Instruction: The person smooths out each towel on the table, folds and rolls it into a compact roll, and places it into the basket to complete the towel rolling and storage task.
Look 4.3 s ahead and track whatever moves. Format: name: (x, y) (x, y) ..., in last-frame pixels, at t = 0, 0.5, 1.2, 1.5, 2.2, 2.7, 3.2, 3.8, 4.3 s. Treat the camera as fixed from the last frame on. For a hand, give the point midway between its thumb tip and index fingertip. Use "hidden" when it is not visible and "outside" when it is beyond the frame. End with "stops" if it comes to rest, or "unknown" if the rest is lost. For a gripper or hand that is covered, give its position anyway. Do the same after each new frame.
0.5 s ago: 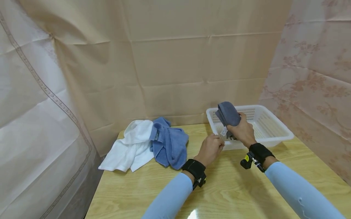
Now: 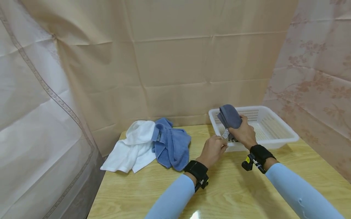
dark gray rolled towel: (231, 118) (228, 120) (226, 123) (226, 123) (223, 125) (223, 127) (222, 128) stops
left hand: (228, 146) (228, 146) (228, 146) (228, 146) (228, 146) (227, 146) (227, 146) (227, 145) (200, 142)
right hand: (236, 121) (233, 123) (232, 127) (231, 128) (228, 130) (228, 133) (228, 132) (226, 134) (229, 128)

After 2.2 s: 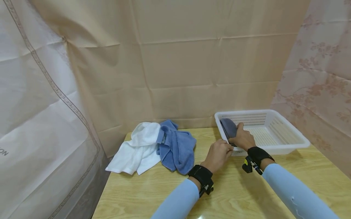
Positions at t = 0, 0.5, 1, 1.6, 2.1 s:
left hand: (234, 150) (233, 150) (233, 150) (233, 149) (205, 145)

